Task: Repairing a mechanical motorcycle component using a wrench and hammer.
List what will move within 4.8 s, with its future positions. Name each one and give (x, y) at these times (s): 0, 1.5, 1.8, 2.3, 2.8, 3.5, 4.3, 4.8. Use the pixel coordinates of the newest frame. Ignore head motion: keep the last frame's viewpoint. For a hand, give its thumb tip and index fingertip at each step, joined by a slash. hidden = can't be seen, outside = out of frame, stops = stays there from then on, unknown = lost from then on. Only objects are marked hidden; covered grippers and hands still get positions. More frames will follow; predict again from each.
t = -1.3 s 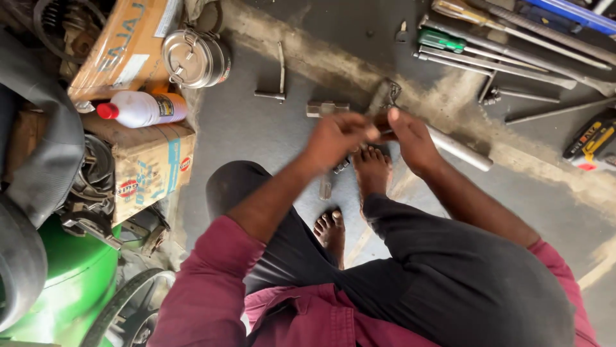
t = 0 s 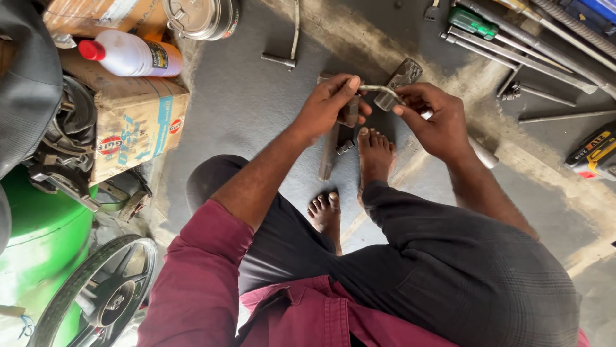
dark metal socket tool with bent rod handle: (364, 90) (372, 82) (370, 87) (370, 85) (363, 87) (362, 89) (346, 94) (343, 96)
left hand: (355, 80)/(364, 91) (363, 84)/(366, 70) (362, 88)/(358, 71) (354, 84)/(359, 75) (341, 75)/(354, 87) (353, 82)/(351, 89) (345, 106)/(342, 101) (342, 120)/(335, 103)
right hand: (394, 110)/(398, 93) (381, 122)/(373, 134) (369, 149)/(377, 153) (368, 125)/(364, 123) (380, 106)/(381, 97) (378, 112)/(384, 97) (389, 96)/(392, 88) (410, 116)/(428, 93)

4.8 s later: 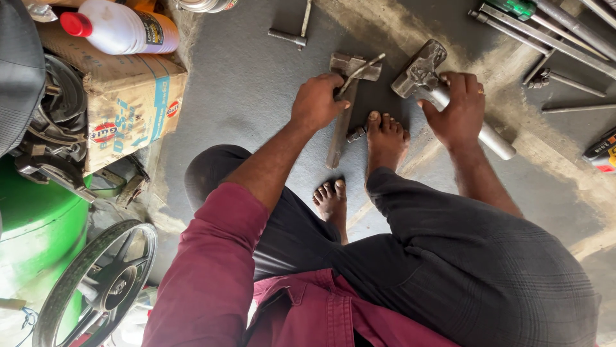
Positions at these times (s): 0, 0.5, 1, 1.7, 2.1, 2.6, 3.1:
sledgehammer with silver metal handle: (453, 106) (446, 103) (418, 111) (387, 108) (385, 109) (384, 106) (419, 103)
left hand: (348, 105)/(341, 85) (348, 108)/(340, 85) (351, 109)/(337, 83) (352, 104)/(323, 77) (354, 103)/(325, 78) (356, 98)/(324, 82) (355, 99)/(319, 78)
right hand: (420, 101)/(442, 76) (430, 103)/(449, 94) (408, 118)/(414, 120) (382, 115)/(397, 92) (381, 114)/(395, 91) (382, 113)/(397, 87) (418, 106)/(431, 90)

